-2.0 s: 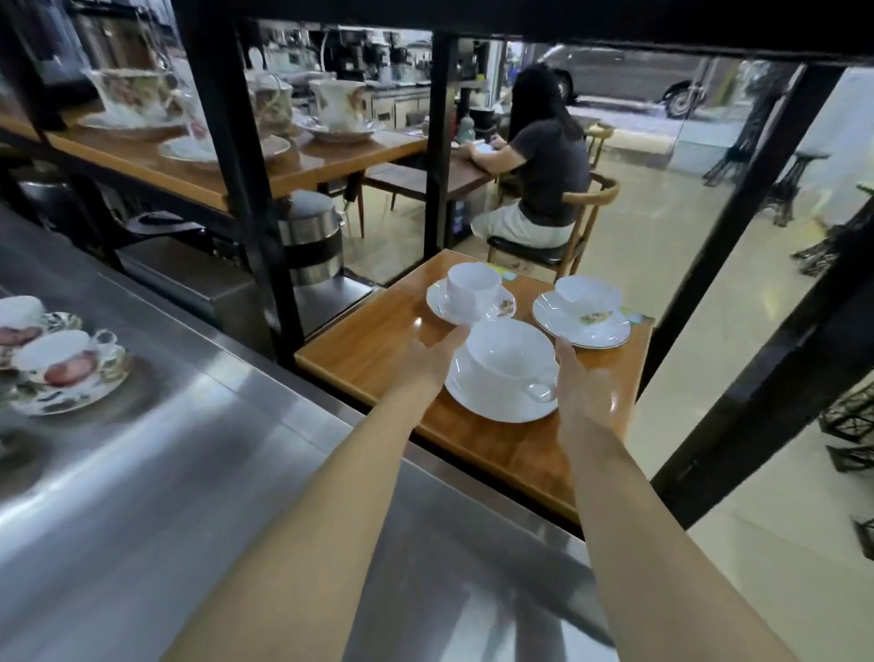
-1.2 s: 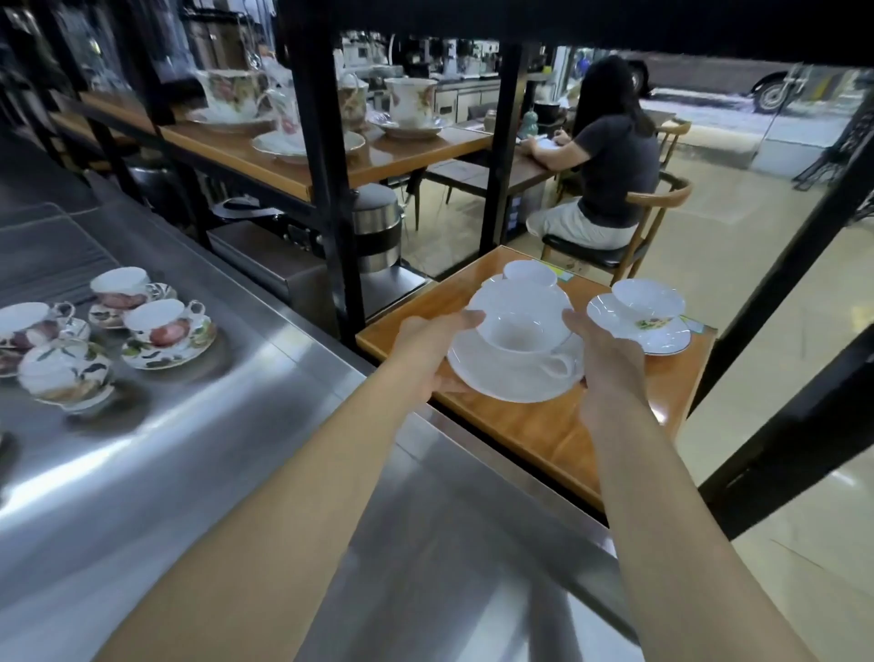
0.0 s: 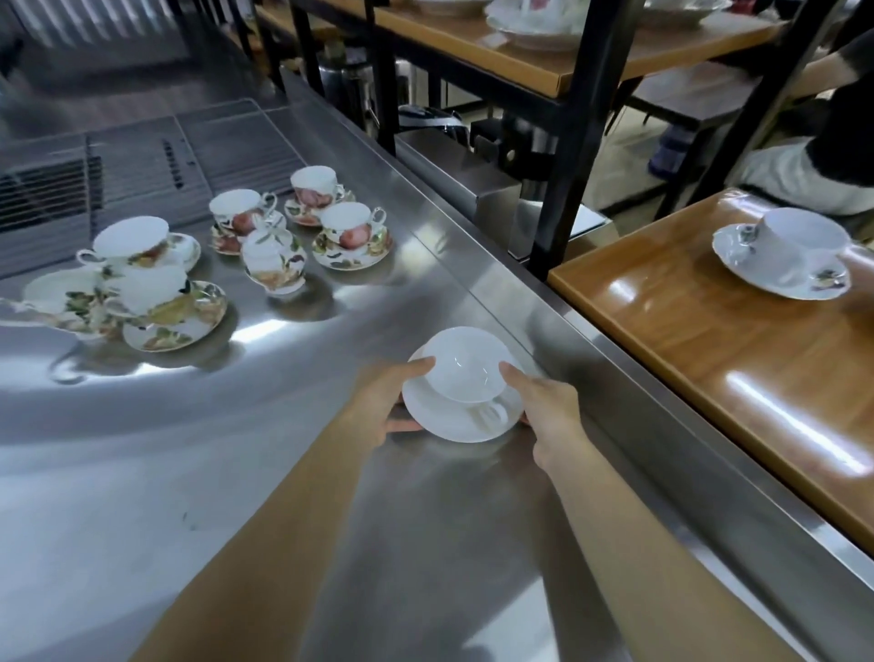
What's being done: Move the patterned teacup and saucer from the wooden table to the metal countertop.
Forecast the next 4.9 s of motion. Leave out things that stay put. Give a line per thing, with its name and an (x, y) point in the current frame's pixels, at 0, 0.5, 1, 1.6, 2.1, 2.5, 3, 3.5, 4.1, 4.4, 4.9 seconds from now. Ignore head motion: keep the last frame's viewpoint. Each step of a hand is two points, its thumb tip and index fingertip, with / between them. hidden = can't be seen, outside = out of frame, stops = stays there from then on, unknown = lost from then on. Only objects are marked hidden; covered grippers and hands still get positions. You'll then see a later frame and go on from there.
small white teacup: (796, 246) (796, 246) (796, 246) (796, 246) (791, 252) (774, 270) (712, 313) (453, 494) (410, 527) (409, 535) (415, 550)
scalloped saucer with red flowers: (780, 263) (780, 263) (780, 263) (780, 263) (775, 273) (759, 294) (677, 344) (448, 515) (414, 539) (413, 540) (404, 530)
left hand: (438, 363)/(429, 369) (421, 324)/(411, 357) (668, 222)/(657, 259) (758, 193)/(718, 239) (763, 205)/(739, 235) (767, 251)/(733, 258) (704, 318)/(638, 318) (428, 524)/(418, 517) (385, 554)/(377, 543) (374, 521)/(350, 528) (727, 644)/(628, 506)
right hand: (497, 362)/(518, 387) (525, 360)/(552, 363) (779, 266)/(758, 285) (870, 249)/(846, 285) (818, 242)/(824, 268) (811, 257)/(818, 289) (759, 294)/(737, 325) (494, 471)/(504, 498) (440, 512)/(453, 526) (443, 522)/(468, 541) outside/(821, 540)

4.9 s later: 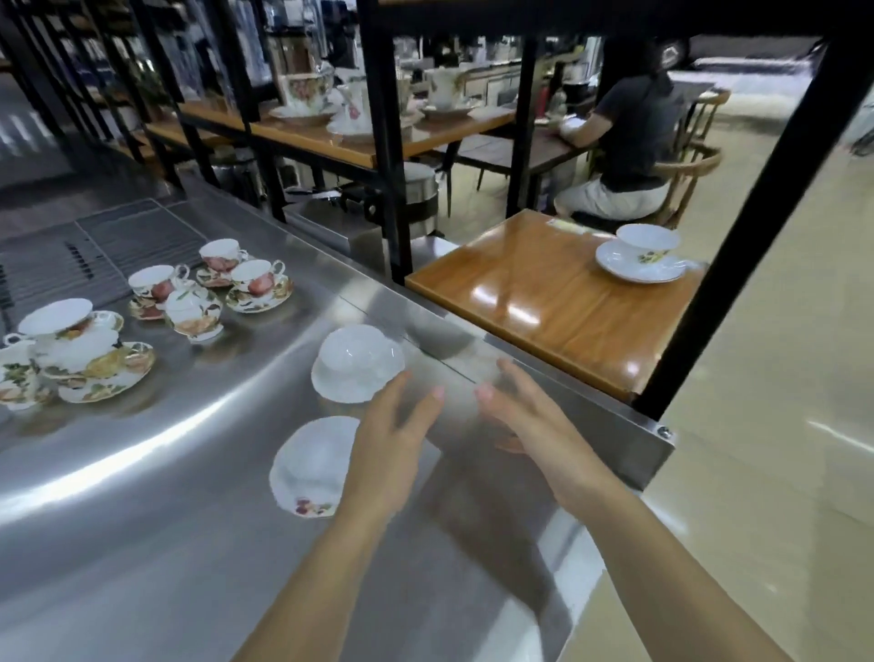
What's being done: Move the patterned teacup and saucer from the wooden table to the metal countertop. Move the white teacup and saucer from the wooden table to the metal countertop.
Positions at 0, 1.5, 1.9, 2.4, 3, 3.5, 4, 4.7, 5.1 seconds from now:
patterned teacup with gold handle: (646, 244) (646, 244) (645, 242) (641, 247) (687, 267) (821, 346) (713, 495) (461, 449) (440, 445)
white saucer with dark rim: (640, 262) (640, 262) (647, 261) (645, 269) (694, 291) (833, 377) (734, 534) (478, 477) (451, 472)
left hand: (442, 382)/(415, 358) (695, 223)/(654, 238) (643, 226)/(602, 249) (644, 249)/(610, 266) (694, 271)/(662, 288) (826, 362)/(794, 371) (739, 537)/(678, 534) (453, 468)/(437, 471) (428, 460)/(417, 466)
right hand: (474, 380)/(493, 343) (740, 222)/(722, 224) (677, 206)/(662, 230) (665, 229)/(653, 230) (707, 248)/(685, 241) (846, 314)/(798, 294) (731, 441)/(669, 398) (477, 426)/(481, 415) (462, 426)/(463, 415)

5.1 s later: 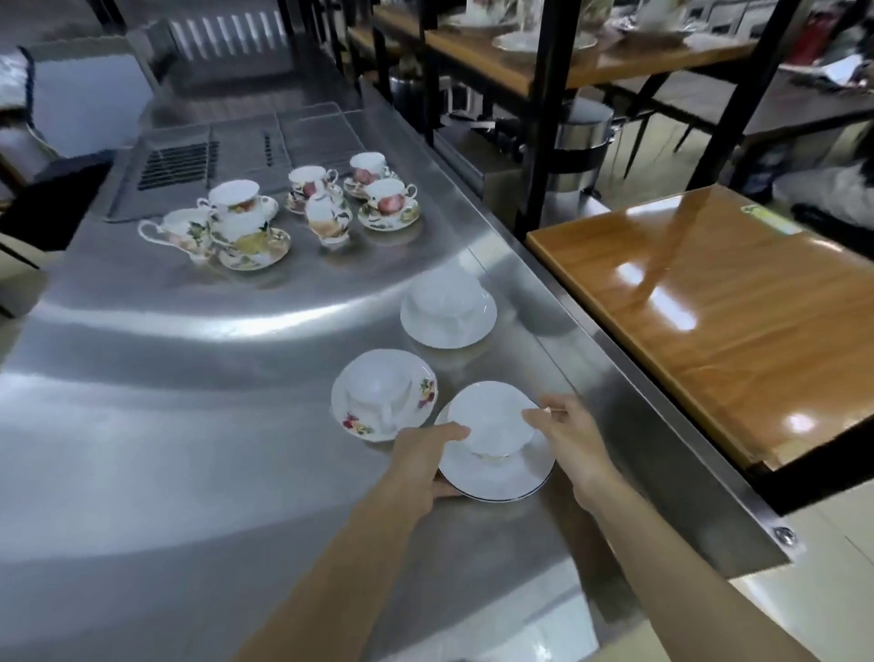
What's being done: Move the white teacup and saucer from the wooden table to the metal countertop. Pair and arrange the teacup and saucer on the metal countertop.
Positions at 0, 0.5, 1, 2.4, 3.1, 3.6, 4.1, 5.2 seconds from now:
small white teacup: (378, 388) (378, 388) (378, 388) (312, 449) (293, 488) stops
patterned teacup with gold handle: (493, 422) (494, 423) (496, 422) (490, 424) (490, 424) (491, 422) (485, 416) (360, 347)
left hand: (473, 431)/(463, 431) (473, 430)/(463, 430) (459, 419)/(448, 436) (317, 487)/(284, 429) (258, 518)/(243, 443) (483, 461)/(469, 388) (477, 456)/(467, 392) (340, 340)/(357, 344)
right hand: (525, 412)/(532, 401) (525, 416)/(538, 406) (530, 407)/(553, 397) (312, 482)/(322, 425) (331, 482)/(318, 423) (503, 477)/(491, 363) (491, 462)/(493, 364) (350, 381)/(366, 333)

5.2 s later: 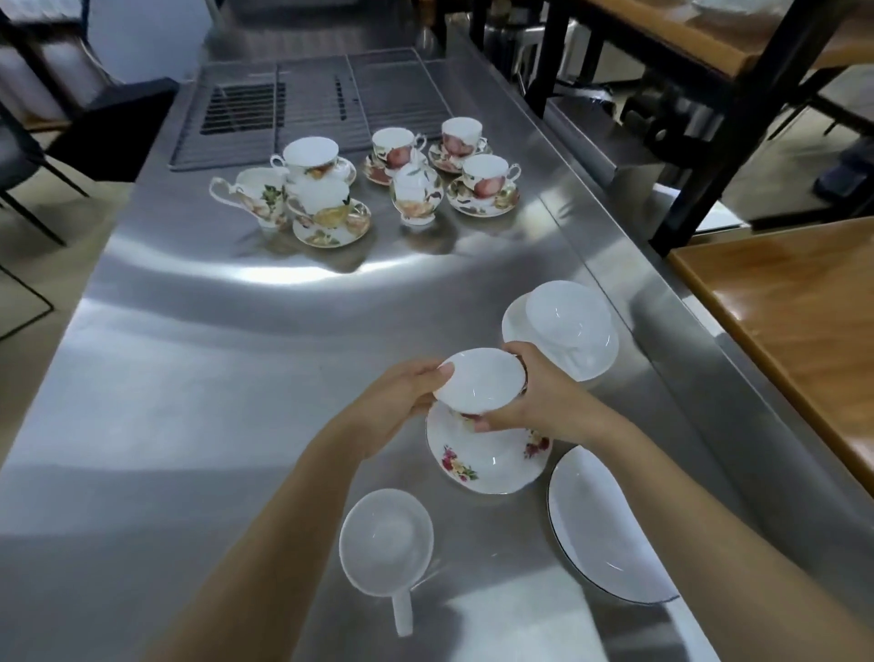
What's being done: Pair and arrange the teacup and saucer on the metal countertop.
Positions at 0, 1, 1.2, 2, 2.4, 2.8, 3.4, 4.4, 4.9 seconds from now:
wide plain white teacup: (567, 318) (567, 318) (567, 318) (567, 318) (567, 318) (565, 316) (523, 279) (571, 314) (566, 314)
patterned teacup with gold handle: (479, 384) (493, 414) stops
left hand: (453, 369)/(467, 373) (462, 399)/(478, 388) (464, 394)/(466, 380) (449, 351)/(447, 359) (533, 300)/(521, 305) (559, 288)/(544, 298) (480, 266)/(489, 265) (535, 273)/(542, 293) (533, 274)/(536, 293)
right hand: (465, 425)/(482, 363) (485, 474)/(514, 366) (488, 458)/(506, 374) (542, 371)/(552, 357) (610, 309)/(626, 306) (584, 307)/(585, 308) (546, 263)/(547, 274) (596, 298)/(596, 305) (593, 299)/(592, 310)

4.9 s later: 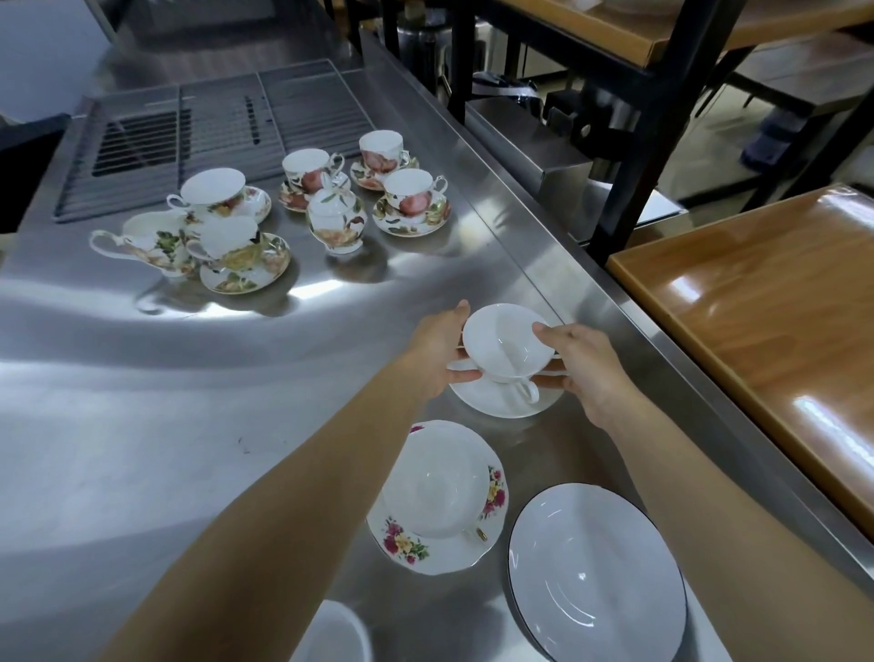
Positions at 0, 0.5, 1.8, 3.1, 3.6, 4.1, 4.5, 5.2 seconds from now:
wide plain white teacup: (508, 344) (508, 346) (614, 566) (609, 571) stops
small white teacup: (333, 636) (333, 636) (333, 636) (333, 636) (318, 634) (372, 484) (516, 329) (513, 349)
left hand: (467, 303)/(475, 322) (467, 310)/(476, 335) (620, 513)/(590, 511) (259, 604)/(265, 617) (248, 655)/outside (255, 510)/(312, 525) (454, 291)/(479, 320) (485, 311)/(491, 326)
right hand: (534, 325)/(536, 334) (534, 333)/(540, 334) (658, 529)/(678, 564) (413, 656)/(406, 617) outside/(327, 641) (398, 610)/(398, 496) (545, 408)/(548, 329) (528, 384)/(532, 324)

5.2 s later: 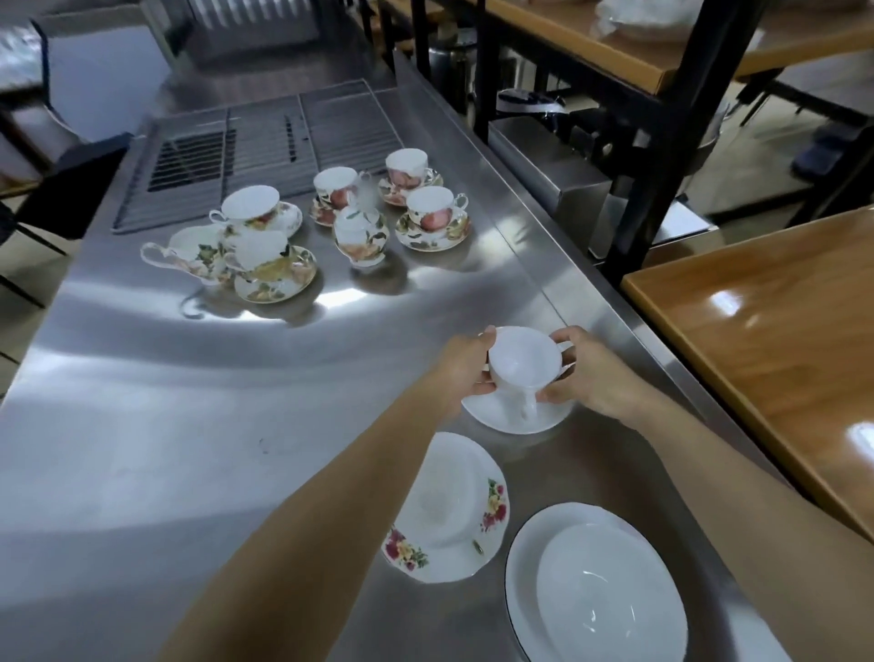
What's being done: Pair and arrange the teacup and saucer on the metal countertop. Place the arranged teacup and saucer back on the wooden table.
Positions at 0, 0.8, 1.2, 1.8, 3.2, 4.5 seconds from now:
plain white saucer: (518, 396) (518, 396) (518, 385) (517, 383) (818, 384) (859, 378)
small white teacup: (524, 364) (520, 363) (519, 362) (518, 362) (838, 352) outside
left hand: (494, 327)/(502, 342) (487, 332)/(490, 342) (476, 327)/(480, 352) (499, 353)/(484, 360) (837, 311)/(766, 315) (815, 284)/(765, 303)
right hand: (534, 401)/(542, 341) (536, 398)/(533, 333) (545, 356)/(564, 335) (549, 353)/(551, 373) outside outside

